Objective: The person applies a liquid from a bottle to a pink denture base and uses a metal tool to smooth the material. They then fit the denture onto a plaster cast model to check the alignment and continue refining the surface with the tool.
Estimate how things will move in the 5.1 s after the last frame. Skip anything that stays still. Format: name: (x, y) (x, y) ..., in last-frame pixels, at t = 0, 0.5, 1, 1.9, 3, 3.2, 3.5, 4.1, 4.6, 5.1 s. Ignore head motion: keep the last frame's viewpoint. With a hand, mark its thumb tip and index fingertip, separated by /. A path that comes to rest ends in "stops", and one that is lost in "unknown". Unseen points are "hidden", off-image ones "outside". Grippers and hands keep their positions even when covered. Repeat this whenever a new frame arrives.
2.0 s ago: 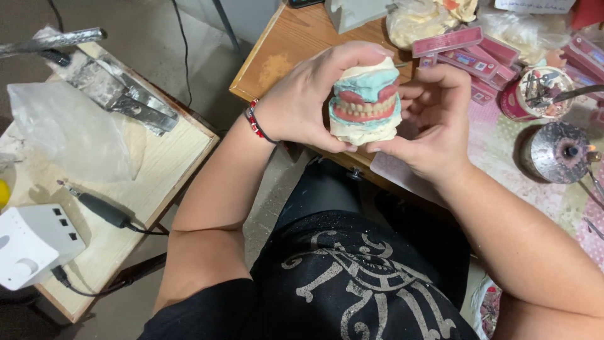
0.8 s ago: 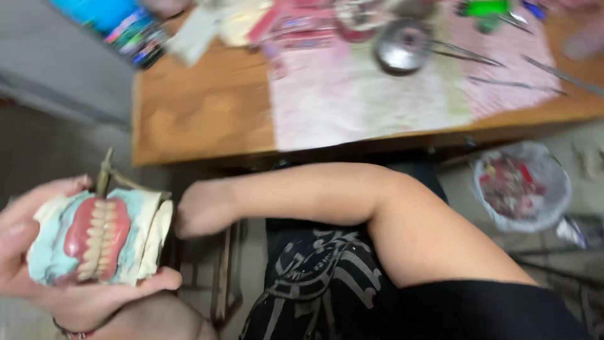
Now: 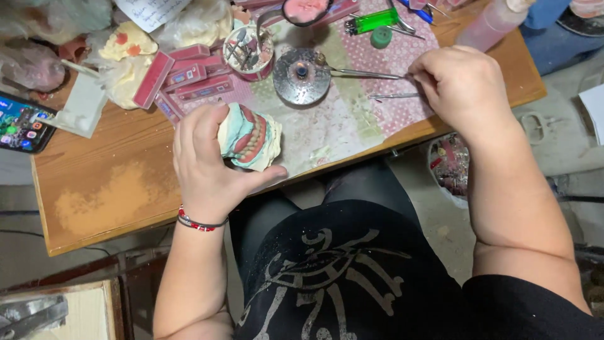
dentures on plaster cast model: (249, 137) (256, 127) stops
long thin metal wax carving tool: (406, 95) (420, 94) (394, 98) (325, 111) (312, 122) (311, 122) (314, 114) (314, 117) (308, 125) (313, 117)
left hand: (286, 167)/(222, 111) (292, 159)/(237, 96) (287, 165)/(234, 96) (285, 158)/(234, 89) (291, 147)/(232, 90) (291, 147)/(232, 90) (290, 150)/(232, 91) stops
right hand: (421, 72)/(415, 73) (441, 110)/(441, 100) (417, 99)/(403, 101) (293, 113)/(312, 110) (282, 120)/(301, 122) (281, 121)/(298, 122) (283, 119)/(303, 119) (289, 120)/(311, 120) (282, 127)/(302, 128) (283, 125)/(302, 122)

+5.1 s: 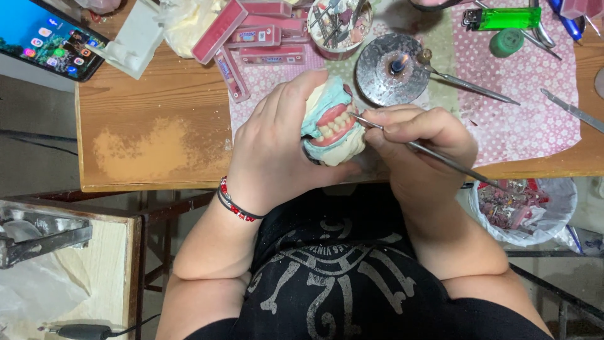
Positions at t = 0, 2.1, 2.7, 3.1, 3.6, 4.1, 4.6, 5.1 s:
dentures on plaster cast model: (332, 123) (337, 196) (351, 204) (355, 200) (312, 152) (302, 150) stops
long thin metal wax carving tool: (428, 151) hidden hidden hidden (469, 212) (419, 185) (424, 187) (412, 206)
left hand: (360, 166)/(322, 79) (338, 249)/(353, 150) (348, 256)/(362, 153) (349, 259)/(358, 148) (339, 198)/(288, 114) (337, 196)/(282, 118) (338, 194)/(283, 117) (340, 190)/(281, 117)

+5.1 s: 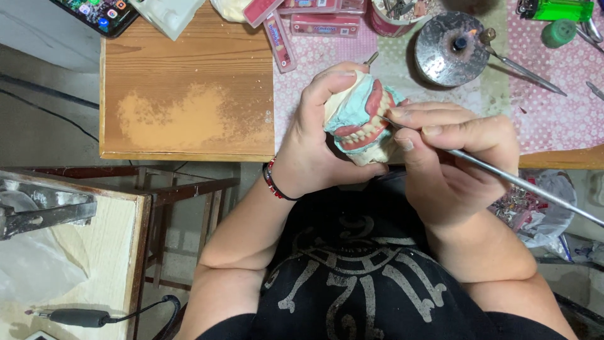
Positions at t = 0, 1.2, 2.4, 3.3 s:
long thin metal wax carving tool: (495, 171) (483, 175) (472, 179) (434, 192)
right hand: (406, 130)/(435, 138) (399, 139)/(429, 142) (401, 143)/(430, 144) (394, 155)/(420, 165)

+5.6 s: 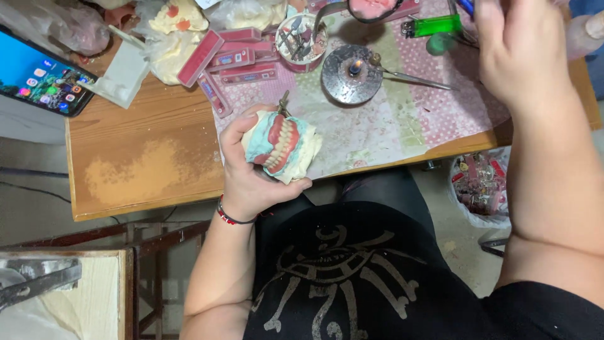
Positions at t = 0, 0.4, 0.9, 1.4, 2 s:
dentures on plaster cast model: (281, 146) (92, 199) outside outside outside
long thin metal wax carving tool: hidden (436, 59) (302, 135) stops
left hand: (310, 182)/(255, 120) (146, 229)/(27, 208) (62, 336)/outside outside outside
right hand: outside (455, 62)/(456, 48) (247, 210)/(251, 134) (102, 195)/(134, 116) (100, 220)/(97, 223)

